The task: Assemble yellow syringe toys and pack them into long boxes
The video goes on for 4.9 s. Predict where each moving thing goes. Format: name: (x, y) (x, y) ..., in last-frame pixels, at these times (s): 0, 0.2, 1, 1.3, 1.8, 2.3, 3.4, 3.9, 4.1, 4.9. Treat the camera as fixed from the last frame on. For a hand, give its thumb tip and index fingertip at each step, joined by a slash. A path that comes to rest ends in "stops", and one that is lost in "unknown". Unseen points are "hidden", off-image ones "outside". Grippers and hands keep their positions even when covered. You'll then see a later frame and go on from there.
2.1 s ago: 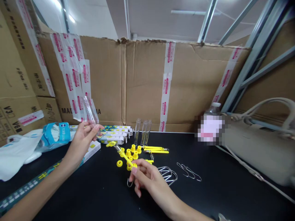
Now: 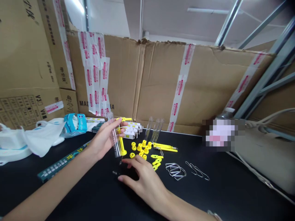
clear plastic tube: (114, 135) (109, 128) (125, 147) (129, 150) (139, 152) (143, 148) (133, 143) (118, 129) (122, 135) (122, 135)
yellow plunger rod with spring and hook: (121, 139) (116, 134) (131, 149) (135, 152) (146, 157) (152, 150) (161, 151) (132, 171) (137, 164) (139, 159)
left hand: (123, 120)/(123, 121) (121, 116)/(119, 116) (143, 132)/(140, 135) (146, 134)/(144, 137) (160, 136)/(157, 140) (160, 133)/(155, 136) (141, 118)/(144, 120) (110, 106)/(120, 107) (116, 107)/(126, 109) (112, 109)/(121, 112)
right hand: (119, 178)/(122, 163) (111, 179)/(120, 160) (151, 135)/(158, 127) (154, 135)/(163, 126) (161, 133)/(168, 126) (157, 139)/(155, 129) (155, 139)/(149, 146) (133, 169)/(126, 177) (137, 160)/(131, 170) (141, 159)/(137, 147)

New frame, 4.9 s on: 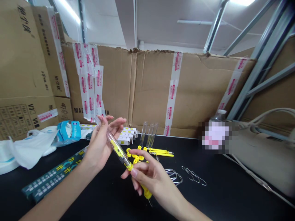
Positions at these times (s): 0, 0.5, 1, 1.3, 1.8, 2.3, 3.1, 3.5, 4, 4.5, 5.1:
clear plastic tube: (113, 142) (116, 144) (111, 141) (114, 144) (119, 149) (121, 154) (130, 140) (131, 139) (151, 147) (148, 151) (152, 149)
yellow plunger rod with spring and hook: (130, 166) (130, 165) (124, 157) (121, 153) (121, 154) (121, 156) (130, 143) (131, 143) (140, 170) (130, 171) (137, 166)
left hand: (103, 116)/(112, 119) (115, 121)/(118, 128) (109, 116)/(108, 126) (117, 121)/(114, 132) (125, 129)/(122, 148) (129, 135)/(120, 149) (133, 145)/(139, 149) (136, 145)/(139, 148) (148, 163)/(148, 157) (139, 148)/(144, 158) (139, 157)/(146, 167)
right hand: (130, 167)/(129, 154) (130, 168)/(132, 156) (131, 182)/(131, 148) (126, 176)/(135, 168) (124, 176)/(124, 175) (125, 174)/(124, 186) (131, 166)/(135, 167) (132, 159)/(141, 151) (149, 145)/(151, 131) (149, 146)/(155, 136) (151, 148)/(159, 125)

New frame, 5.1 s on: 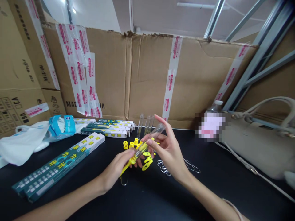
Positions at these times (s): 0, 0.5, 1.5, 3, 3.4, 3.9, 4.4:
clear plastic tube: (148, 142) (151, 141) (157, 138) (146, 148) (141, 148) (131, 151) (126, 143)
yellow plunger rod with spring and hook: (133, 159) (134, 153) (140, 145) (147, 147) (144, 146) (137, 151) (130, 142)
left hand: (135, 150)/(142, 159) (135, 150)/(138, 148) (137, 151)/(131, 146) (135, 168)/(141, 147) (136, 158)/(141, 146) (136, 151)/(127, 155) (130, 139)/(127, 148)
right hand: (147, 141)/(155, 117) (152, 137)/(160, 129) (170, 130)/(168, 131) (160, 137)/(156, 128) (156, 141)/(155, 136) (146, 155)/(147, 146) (142, 148)/(141, 141)

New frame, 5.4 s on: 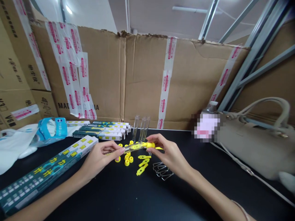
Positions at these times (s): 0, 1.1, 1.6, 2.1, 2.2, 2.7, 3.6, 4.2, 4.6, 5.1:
clear plastic tube: (125, 149) (123, 153) (123, 154) (123, 156) (123, 156) (123, 156) (123, 154) (120, 155) (122, 160) (124, 157)
yellow plunger rod with spring and hook: (128, 149) (126, 152) (126, 153) (125, 155) (125, 156) (125, 155) (124, 154) (122, 155) (124, 159) (126, 156)
yellow tube end cap: (150, 145) (147, 147) (145, 149) (145, 151) (145, 152) (145, 151) (146, 147) (145, 148) (145, 154) (144, 148)
left hand: (125, 149)/(122, 155) (125, 152)/(121, 156) (125, 153)/(122, 157) (125, 156)/(122, 159) (125, 157)/(122, 160) (125, 154)/(120, 161) (113, 140)/(126, 150) (111, 138)/(118, 153) (118, 144)/(121, 158) (130, 153)/(130, 154)
right hand: (148, 148)/(147, 142) (147, 151)/(147, 144) (146, 153)/(145, 147) (145, 154)/(144, 149) (144, 157)/(145, 150) (145, 156)/(147, 151) (147, 145)/(143, 146) (146, 148)/(142, 144) (142, 159)/(142, 149) (145, 148)/(144, 145)

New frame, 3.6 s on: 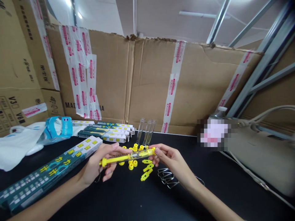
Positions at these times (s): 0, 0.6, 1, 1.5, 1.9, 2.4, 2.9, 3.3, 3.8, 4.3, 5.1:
clear plastic tube: (128, 158) (125, 158) (127, 164) (129, 160) (129, 158) (122, 151) (124, 152) (125, 154) (126, 156) (127, 157) (130, 159)
yellow plunger rod with spring and hook: (130, 157) (127, 158) (129, 163) (131, 160) (131, 158) (125, 150) (127, 151) (128, 153) (129, 155) (130, 156) (132, 158)
yellow tube end cap: (152, 152) (150, 153) (151, 159) (150, 153) (151, 152) (144, 143) (144, 146) (145, 148) (146, 151) stops
left hand: (119, 142)/(131, 153) (116, 140)/(123, 156) (123, 147)/(126, 162) (136, 157)/(135, 157) (132, 152)/(132, 157) (128, 144)/(122, 154) (129, 147)/(122, 156) (130, 147)/(124, 157) (131, 150)/(125, 159) (132, 152)/(127, 160) (134, 154)/(129, 163)
right hand: (154, 149)/(148, 150) (152, 153)/(148, 148) (148, 164)/(147, 154) (152, 153)/(149, 149) (151, 155)/(149, 150) (137, 164)/(140, 158) (153, 147)/(150, 141) (152, 150)/(149, 145) (153, 150)/(149, 146) (153, 147)/(151, 156) (152, 151)/(150, 140)

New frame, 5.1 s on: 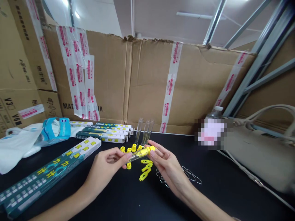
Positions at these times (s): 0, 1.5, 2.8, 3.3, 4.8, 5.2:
left hand: (132, 154)/(127, 163) (134, 155)/(127, 165) (138, 155)/(129, 165) (138, 155)/(129, 165) (138, 157)/(131, 165) (138, 158)/(132, 163)
right hand: (151, 151)/(148, 140) (155, 145)/(151, 139) (152, 146)/(155, 147) (152, 147)/(153, 141) stops

